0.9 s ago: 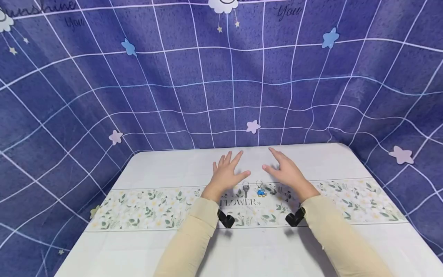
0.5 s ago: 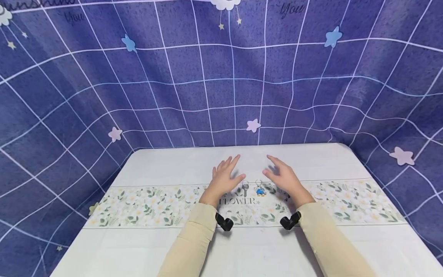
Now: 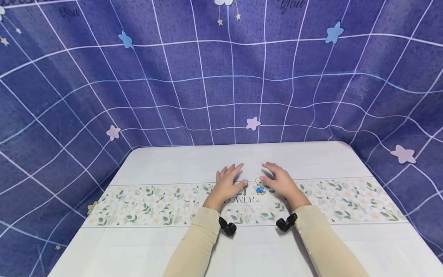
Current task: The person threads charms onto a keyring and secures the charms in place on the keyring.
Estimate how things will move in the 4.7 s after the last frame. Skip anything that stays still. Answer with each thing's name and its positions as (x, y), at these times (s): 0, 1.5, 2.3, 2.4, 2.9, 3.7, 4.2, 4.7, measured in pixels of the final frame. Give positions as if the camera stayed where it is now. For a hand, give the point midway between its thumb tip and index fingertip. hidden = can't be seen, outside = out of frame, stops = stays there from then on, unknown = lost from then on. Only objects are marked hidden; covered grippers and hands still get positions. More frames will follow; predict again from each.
small silver key: (244, 189) (243, 189) (245, 186) (245, 185) (244, 180) (242, 176) (241, 180) (242, 181)
keyring with blue charm: (260, 189) (260, 189) (260, 185) (260, 183) (261, 179) (259, 176) (257, 178) (256, 179)
left hand: (240, 172) (240, 182) (240, 178) (240, 178) (237, 176) (236, 174) (237, 173) (239, 175)
right hand: (257, 171) (257, 180) (257, 176) (257, 175) (256, 173) (256, 170) (254, 172) (251, 174)

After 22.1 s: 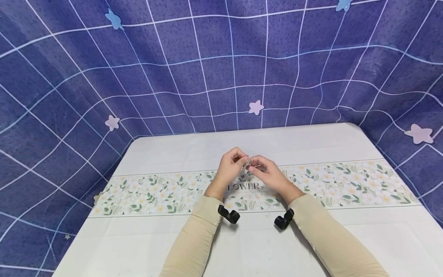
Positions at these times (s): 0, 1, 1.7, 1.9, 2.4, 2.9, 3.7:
small silver key: (243, 168) (236, 162) (236, 159) (237, 159) (238, 161) (241, 165) (243, 174)
keyring with blue charm: (250, 167) (246, 166) (264, 155) (266, 155) (267, 153) (269, 158) (268, 167)
left hand: (243, 158) (234, 152) (235, 156) (236, 157) (237, 158) (239, 163) (242, 171)
right hand: (245, 165) (242, 168) (256, 155) (257, 154) (261, 153) (262, 159) (262, 168)

